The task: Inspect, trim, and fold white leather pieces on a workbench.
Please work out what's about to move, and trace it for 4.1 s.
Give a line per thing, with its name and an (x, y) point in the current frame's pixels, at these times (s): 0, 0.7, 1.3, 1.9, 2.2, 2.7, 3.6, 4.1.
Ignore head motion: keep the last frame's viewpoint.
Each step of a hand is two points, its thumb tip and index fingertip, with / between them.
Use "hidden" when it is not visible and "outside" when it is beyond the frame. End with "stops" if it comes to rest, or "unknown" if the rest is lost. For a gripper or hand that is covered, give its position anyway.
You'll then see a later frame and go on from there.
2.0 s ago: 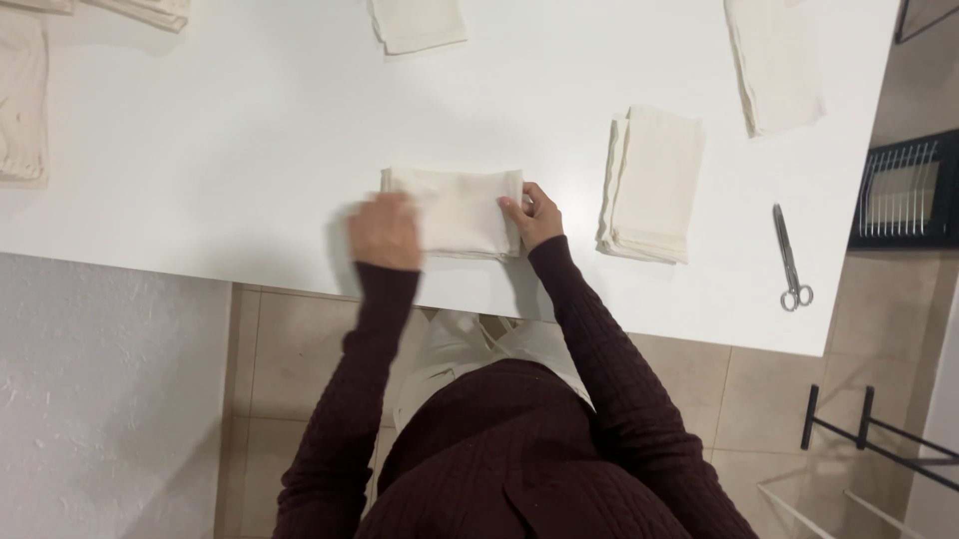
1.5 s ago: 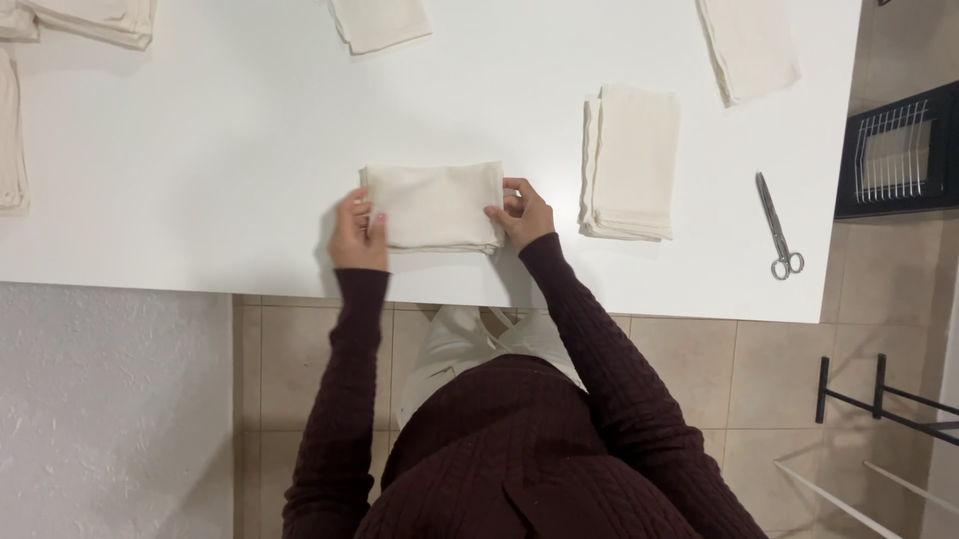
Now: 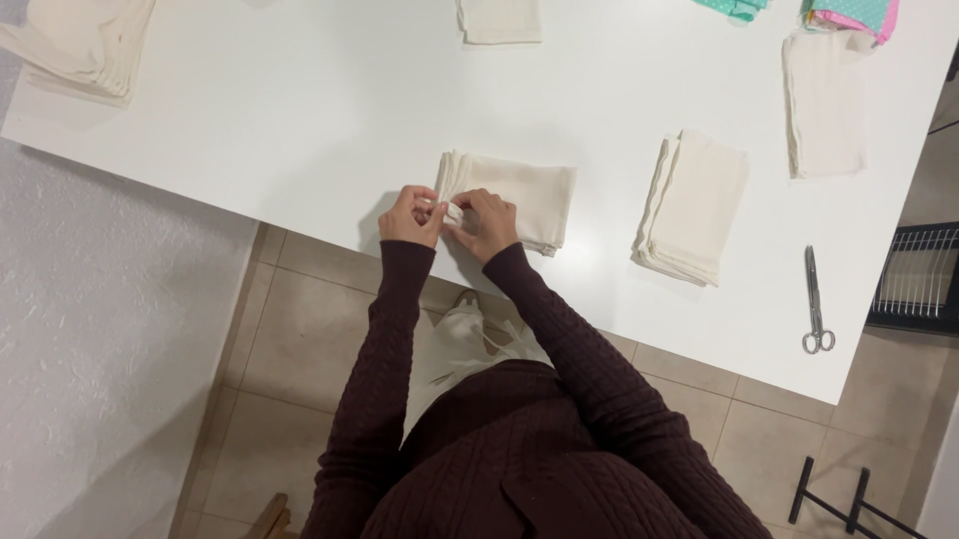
white fabric piece: (506, 199) (626, 229) stops
white fabric piece: (697, 205) (694, 211) (734, 213) outside (708, 454) (795, 415) (802, 423) (808, 443)
left hand: (444, 207)/(435, 202) (521, 215)/(522, 175) (587, 255)/(591, 222) (728, 366)/(758, 353) (762, 410)/(778, 392) (742, 422)/(776, 387) (770, 430)/(779, 428) (785, 433)/(788, 434)
right hand: (444, 230)/(453, 207) (672, 242)/(667, 233) (780, 248)/(769, 240) outside (693, 436)/(696, 425) (779, 438)/(779, 435) (754, 431)/(797, 429) (772, 434)/(795, 443)

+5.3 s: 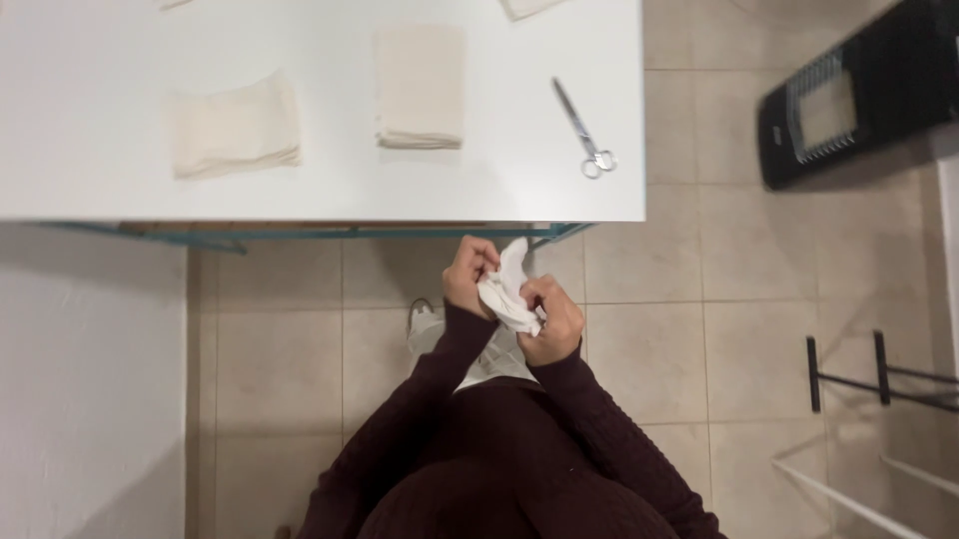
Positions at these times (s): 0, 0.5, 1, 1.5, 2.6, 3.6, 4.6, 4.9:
white fabric piece: (509, 290) (528, 304) (505, 317) (518, 325) (504, 315) (509, 286) (443, 279) (429, 242)
left hand: (512, 270)/(492, 263) (517, 314)/(518, 304) (475, 308)/(490, 337) (457, 306)/(491, 328) (460, 287)/(495, 309) (441, 269)/(448, 263) (442, 268)/(437, 245) (436, 264)/(429, 218)
right hand: (510, 289)/(521, 298) (539, 271)/(546, 278) (523, 306)/(510, 293) (554, 332)/(477, 311) (573, 299)/(536, 296) (570, 272)/(562, 251) (467, 282)/(470, 252) (447, 240)/(450, 231)

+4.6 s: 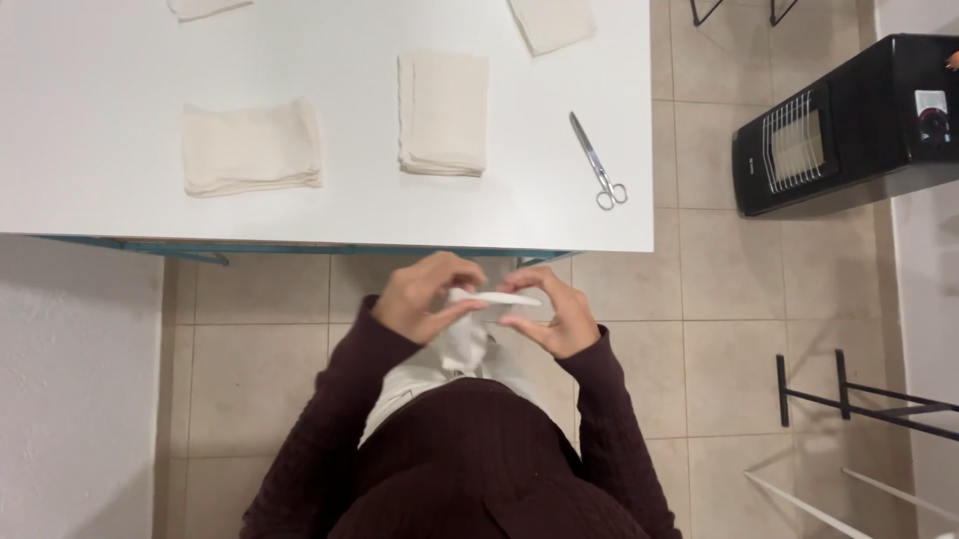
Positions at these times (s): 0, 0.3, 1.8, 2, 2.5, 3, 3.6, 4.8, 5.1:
white fabric piece: (482, 311) (468, 274) (553, 241) (548, 244) (514, 251) (524, 241) (506, 250) (229, 155) (241, 141)
left hand: (485, 302)/(481, 279) (475, 296)/(468, 250) (514, 231)/(502, 195) (472, 222)/(489, 228) (479, 216)/(498, 238) (479, 234)/(486, 217) (507, 271)/(493, 248) (161, 182)/(176, 190) (252, 169)/(239, 134)
right hand: (502, 313)/(507, 284) (487, 273)/(488, 263) (589, 203)/(571, 210) (637, 201)/(614, 208) (563, 223)/(583, 204) (558, 230)/(560, 216) (526, 234)/(520, 230) (326, 151)/(297, 157) (259, 174)/(239, 134)

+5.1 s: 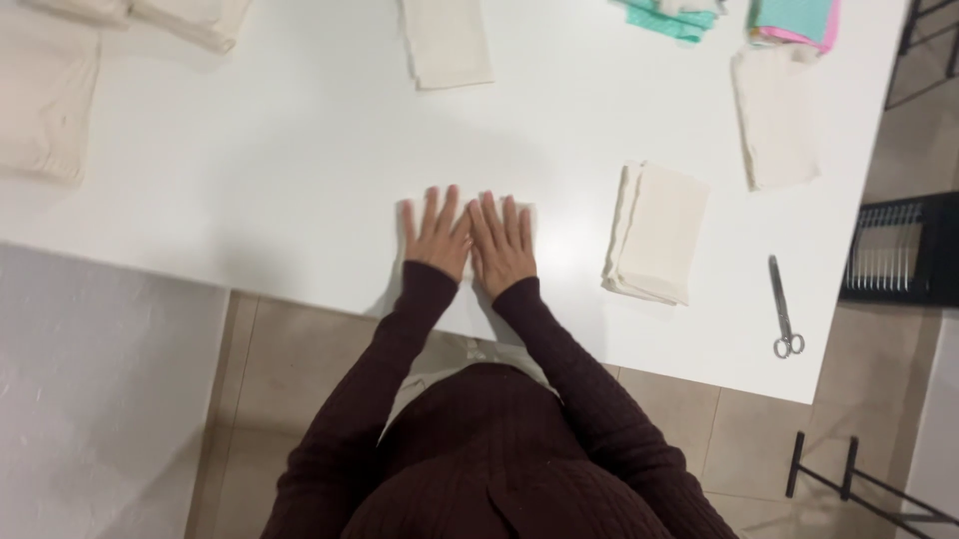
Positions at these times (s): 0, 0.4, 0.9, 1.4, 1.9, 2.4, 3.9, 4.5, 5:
white fabric piece: (659, 232) (652, 228) (655, 231) (701, 369) (797, 442) (814, 452) (836, 514) (802, 486) (810, 514)
left hand: (470, 237)/(470, 202) (464, 241)/(458, 198) (520, 280)/(532, 255) (711, 374)/(711, 366) (770, 442)/(772, 429) (814, 475)/(783, 487) (811, 464)/(797, 447) (791, 461)/(788, 452) (801, 513)/outside
right hand: (472, 241)/(470, 203) (590, 269)/(590, 257) (686, 272)/(688, 270) (726, 376)/(739, 374) (813, 446)/(827, 453) (823, 466)/(839, 469) outside (828, 491)/(832, 486) (797, 474)/(790, 460)

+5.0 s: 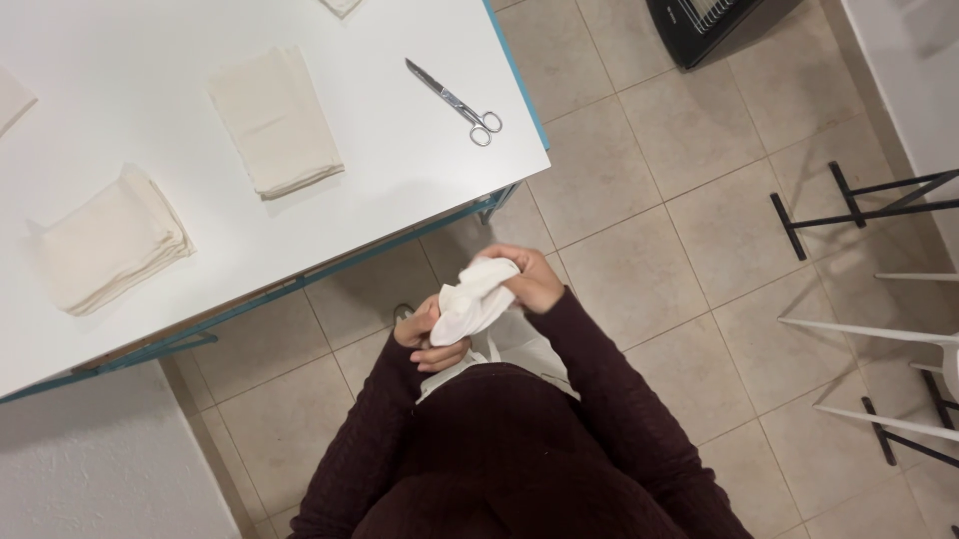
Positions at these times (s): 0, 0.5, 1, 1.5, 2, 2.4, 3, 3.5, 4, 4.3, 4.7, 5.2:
white fabric piece: (474, 299) (492, 311) (502, 316) (523, 313) (518, 319) (513, 312) (505, 326) (513, 331) (490, 302) (479, 288) (495, 277) (485, 280)
left hand: (425, 305)/(446, 336) (430, 297)/(468, 301) (426, 311)/(464, 314) (441, 306)/(489, 316) (463, 324)/(503, 308) (481, 314)/(523, 305) (466, 307)/(509, 338) (455, 297)/(487, 345) (490, 327)/(480, 274) (448, 287)/(445, 284) (430, 265)/(435, 256) (414, 259)/(419, 250)
right hand: (487, 270)/(477, 263) (542, 299)/(471, 308) (550, 295)/(499, 308) (549, 290)/(516, 320) (501, 269)/(459, 312) (474, 240)/(430, 293) (550, 304)/(532, 345) (533, 305)/(511, 334) (521, 305)/(488, 333) (510, 278)/(504, 271) (566, 244)/(556, 235) (571, 241)/(565, 231)

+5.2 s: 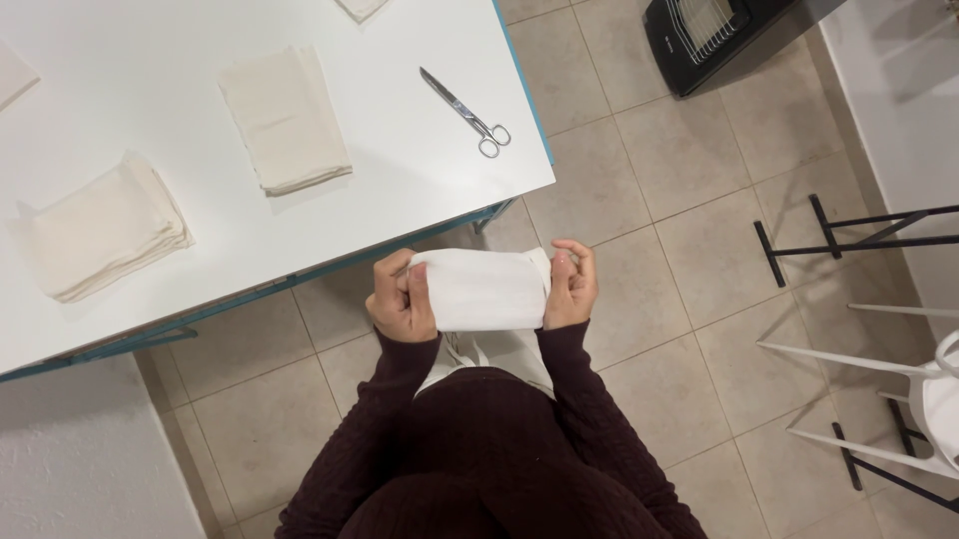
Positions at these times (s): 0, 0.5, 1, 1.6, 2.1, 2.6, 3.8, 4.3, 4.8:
white fabric piece: (481, 289) (475, 282) (450, 285) (385, 237) (350, 219) (335, 229) (383, 247) (376, 249) (383, 261)
left hand: (412, 265)/(417, 257) (496, 283)/(492, 273) (492, 308)/(469, 260) (323, 228)/(330, 220) (308, 240)/(332, 237) (302, 223)/(314, 235) (326, 209)/(329, 204) (325, 212)/(298, 195) (334, 206)/(333, 209)
right hand: (566, 255)/(560, 245) (481, 290)/(482, 259) (449, 289)/(456, 284) (443, 202)/(452, 219) (475, 204)/(448, 189) (349, 221)/(354, 215) (400, 210)/(385, 208) (392, 217)/(378, 215) (406, 247)/(411, 238)

